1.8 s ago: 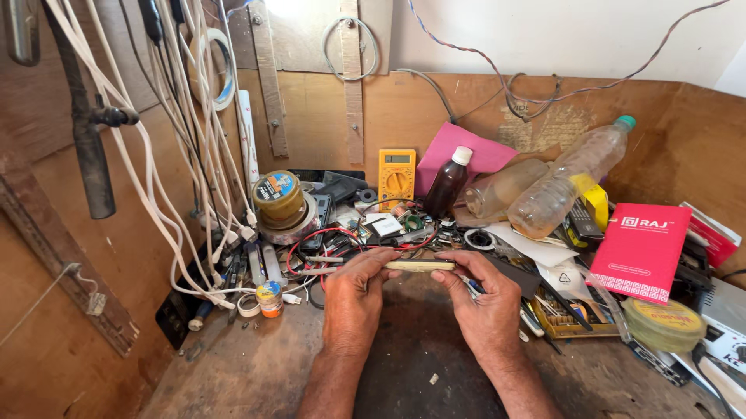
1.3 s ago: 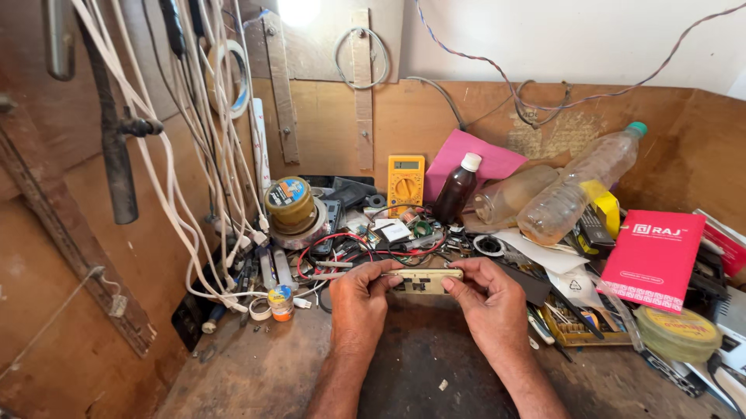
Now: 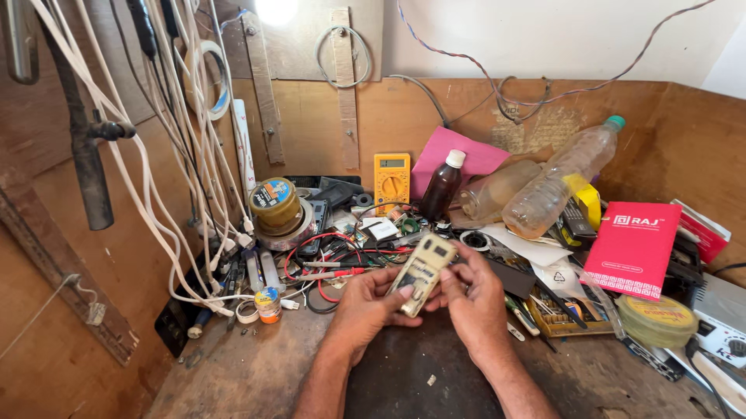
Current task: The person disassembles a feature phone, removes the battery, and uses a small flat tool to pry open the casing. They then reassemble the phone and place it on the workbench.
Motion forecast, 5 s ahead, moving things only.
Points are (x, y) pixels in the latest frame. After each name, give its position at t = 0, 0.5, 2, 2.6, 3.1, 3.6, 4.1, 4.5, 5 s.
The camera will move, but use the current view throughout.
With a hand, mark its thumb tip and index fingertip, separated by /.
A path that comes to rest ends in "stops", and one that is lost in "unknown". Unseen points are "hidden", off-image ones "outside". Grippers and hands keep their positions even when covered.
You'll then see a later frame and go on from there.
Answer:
gold and black feature phone: (421, 274) (392, 260) (399, 266) (379, 257) (390, 263) (401, 272) (410, 272) (409, 275) (400, 276)
dark grey phone back cover: (514, 279) (514, 279) (400, 265) (377, 256) (387, 265) (399, 275) (409, 275) (409, 277) hidden
small blue screwdriver: hidden (446, 260) (470, 284) stops
left hand: (410, 286)/(416, 274) (374, 252)/(396, 245) (388, 268)/(394, 244) (386, 268)/(380, 248) (371, 256)/(360, 236) (377, 258)/(373, 240) (382, 262)/(383, 252) (381, 261)/(376, 249) (386, 268)/(374, 246)
right hand: (444, 272)/(448, 244) (446, 266)/(452, 256) (404, 276)/(417, 255) (404, 277)/(410, 273) (406, 292)/(416, 288) (410, 288)/(409, 271) (422, 281)/(421, 270) (422, 283)/(422, 272) (408, 290)/(419, 270)

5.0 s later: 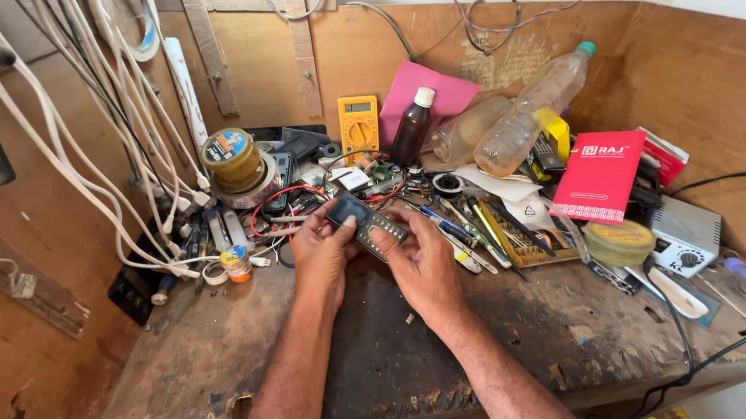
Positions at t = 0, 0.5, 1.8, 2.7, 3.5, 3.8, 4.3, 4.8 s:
gold and black feature phone: (366, 226) (360, 244) (366, 258) (367, 250) (444, 206) (488, 208) (489, 211) (490, 215)
left hand: (351, 219)/(337, 198) (336, 205)/(341, 205) (341, 203)/(350, 211) (341, 204)/(347, 208) (356, 211)/(350, 201) (356, 213)/(351, 205) (357, 213)/(352, 203) (350, 221)/(348, 210)
right hand: (374, 238)/(384, 217) (368, 247)/(377, 241) (370, 252)/(379, 252) (375, 248)/(379, 262) (460, 213)/(461, 211) (497, 197)/(509, 198) (422, 206)/(439, 181) (363, 241)/(365, 228)

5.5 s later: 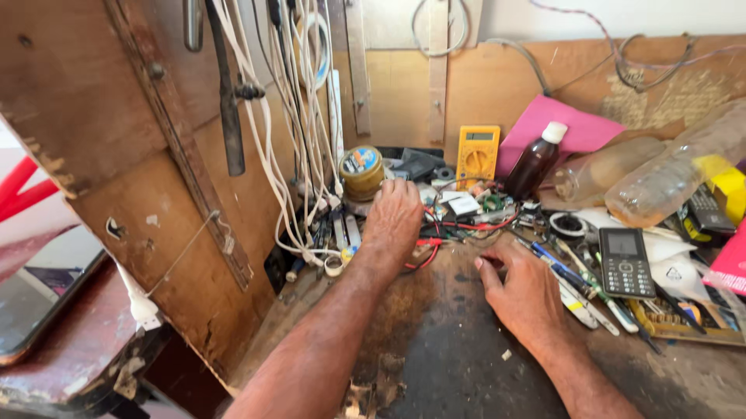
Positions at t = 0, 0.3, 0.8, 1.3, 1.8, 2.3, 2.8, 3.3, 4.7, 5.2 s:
left hand: (409, 208)/(409, 198) (405, 200)/(399, 190) (405, 199)/(395, 188) (393, 217)/(395, 205) (373, 155)/(396, 141) (379, 194)/(384, 187) (407, 186)/(401, 184) (411, 191)/(407, 182) (467, 223)/(473, 216) (462, 220)/(465, 210)
right hand: (481, 265)/(489, 259) (481, 265)/(489, 260) (482, 264)/(490, 261) (485, 265)/(493, 264) (487, 268)/(494, 267) (487, 270)/(494, 267) (487, 267)/(495, 265) (491, 265)/(498, 264) (549, 239)/(522, 244) (511, 257)/(504, 255)

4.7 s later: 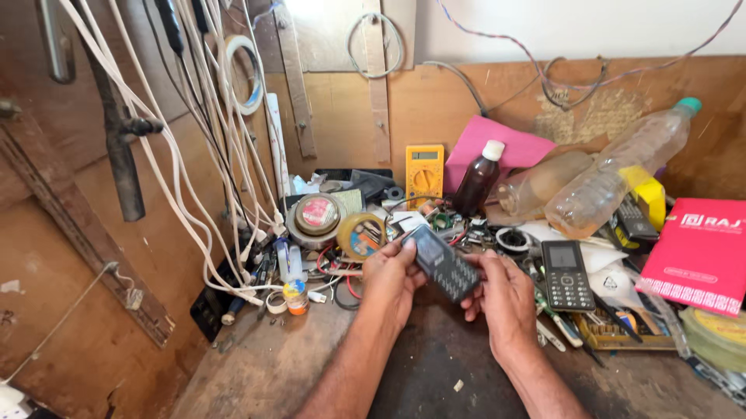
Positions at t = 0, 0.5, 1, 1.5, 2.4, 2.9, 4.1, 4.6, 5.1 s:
black feature phone: (442, 263) (430, 265) (431, 268) (444, 268) (443, 276) (443, 272) (429, 263) (426, 268) (424, 257)
round amber tin with blue label: (362, 236) (362, 236) (362, 236) (355, 229) (306, 204) stops
left hand: (411, 242)/(417, 233) (404, 239)/(408, 228) (405, 242)/(409, 228) (385, 244)/(365, 210) (330, 206)/(289, 174) (339, 216)/(287, 179) (428, 249)/(415, 225) (413, 244)/(426, 233) (426, 242)/(427, 233)
right hand: (489, 253)/(465, 260) (454, 274)/(449, 272) (452, 276)/(449, 271) (462, 274)/(461, 273) (461, 277)/(461, 280) (463, 276)/(461, 278) (453, 283)/(445, 270) (452, 283)/(447, 276) (433, 290)/(438, 273)

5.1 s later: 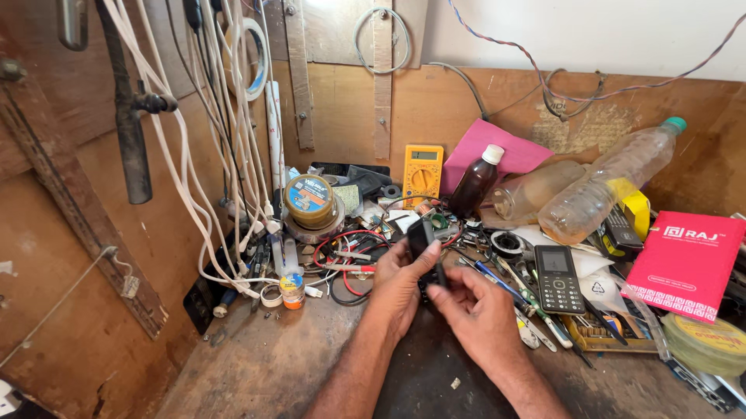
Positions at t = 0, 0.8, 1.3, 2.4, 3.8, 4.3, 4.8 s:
black feature phone: (425, 256) (445, 250) (429, 246) (431, 264) (432, 264) stops
left hand: (429, 241)/(429, 232) (438, 267)/(446, 243) (446, 253)/(429, 233) (427, 259)/(431, 233) (425, 253)/(419, 243) (434, 261)/(433, 248) (436, 265)/(432, 247)
right hand: (434, 289)/(438, 272) (465, 274)/(458, 263) (449, 283)/(454, 264) (456, 284)/(455, 274) (500, 271)/(494, 264) (496, 309)/(501, 296) (492, 303)/(505, 301)

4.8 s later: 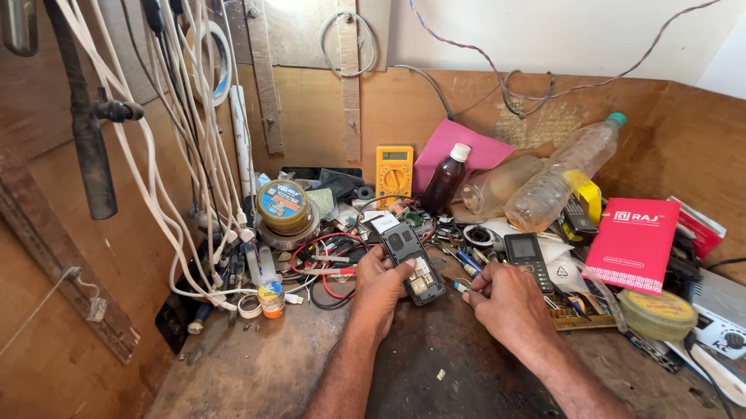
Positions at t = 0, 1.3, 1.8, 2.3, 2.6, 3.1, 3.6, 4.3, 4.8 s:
small flat metal pry tool: (463, 289) (453, 275) (450, 276) (446, 277) (444, 277) (450, 282) (446, 277) (442, 272) (439, 274)
left hand: (413, 263)/(407, 245) (407, 260)/(386, 229) stops
right hand: (468, 295)/(479, 292) (444, 273)/(446, 259) (443, 275)/(443, 263) (442, 273)/(442, 264) (440, 270)/(440, 261) (444, 274)/(443, 272) (443, 276)/(445, 265) (440, 275)/(441, 267) (438, 274)/(438, 268)

